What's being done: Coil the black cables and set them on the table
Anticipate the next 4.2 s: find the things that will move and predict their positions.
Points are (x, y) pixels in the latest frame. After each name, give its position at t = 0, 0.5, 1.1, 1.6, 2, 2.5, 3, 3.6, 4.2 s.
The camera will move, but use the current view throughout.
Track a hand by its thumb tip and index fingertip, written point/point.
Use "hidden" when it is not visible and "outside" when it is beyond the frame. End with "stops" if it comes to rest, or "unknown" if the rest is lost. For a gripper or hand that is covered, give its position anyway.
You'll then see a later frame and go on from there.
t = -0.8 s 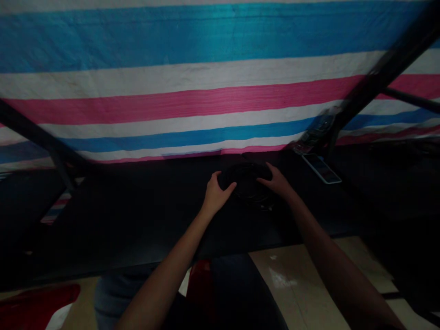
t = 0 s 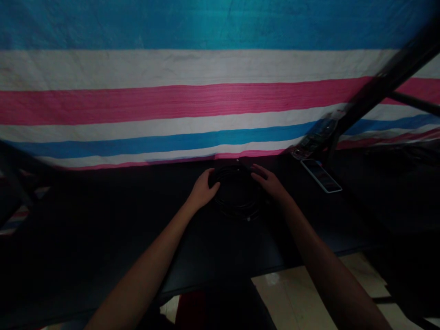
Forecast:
black cable: (238, 188) (212, 201) (184, 225) (182, 228) (181, 235) stops
stack of coiled black cables: (239, 193) (213, 208) (185, 231) (184, 233) (182, 239) stops
left hand: (219, 185)/(218, 171) (189, 166)/(192, 167) (168, 170)/(175, 170) (178, 177)/(186, 178) (173, 181)/(181, 179) (148, 166)/(151, 173) (161, 168)/(163, 175) (165, 168)/(166, 175) (166, 169)/(168, 176)
right hand: (251, 176)/(250, 165) (226, 173)/(221, 173) (217, 173)/(209, 180) (221, 162)/(220, 172) (217, 164)/(222, 173) stops

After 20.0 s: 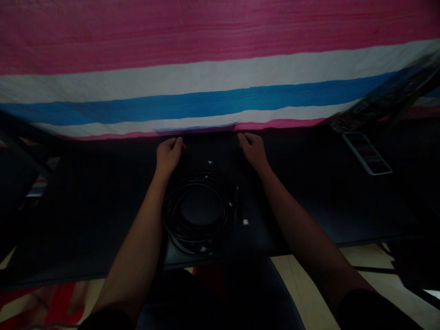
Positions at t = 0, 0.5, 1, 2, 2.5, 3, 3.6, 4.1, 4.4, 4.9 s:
black cable: (199, 210) (199, 210) (199, 210) (199, 210) (199, 210) (199, 210) (202, 202) (198, 193) (199, 203) (208, 210)
stack of coiled black cables: (201, 214) (201, 214) (201, 214) (201, 214) (201, 214) (201, 214) (205, 224) (207, 271) hidden hidden
left hand: (181, 139)/(184, 149) (181, 139)/(184, 149) (181, 139)/(184, 149) (182, 139)/(184, 149) (203, 154)/(194, 165) (191, 175)/(186, 177) (180, 201)/(176, 185) (171, 182)/(171, 173) (174, 190)/(170, 182) (186, 203)/(187, 188)
right hand: (238, 133)/(245, 146) (238, 133)/(245, 146) (239, 133)/(245, 147) (239, 134)/(245, 146) (234, 135)/(242, 147) (202, 177)/(200, 159) (226, 189)/(224, 177) (223, 193)/(226, 172) (224, 197)/(223, 178) (226, 199)/(226, 180)

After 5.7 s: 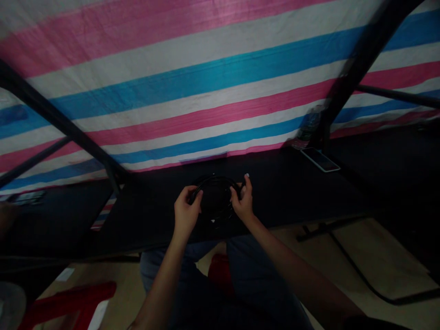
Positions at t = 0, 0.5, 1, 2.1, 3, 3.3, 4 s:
black cable: (215, 198) (204, 220) (211, 265) (218, 257) (220, 267) (225, 265) (226, 232)
left hand: (201, 191)/(198, 190) (186, 213)/(178, 212) unknown
right hand: (231, 189)/(240, 174) (249, 194)/(240, 193) (245, 232)/(254, 249) (283, 183)/(266, 200) (230, 212)/(222, 209) (244, 260)/(223, 243) (260, 193)/(233, 210)

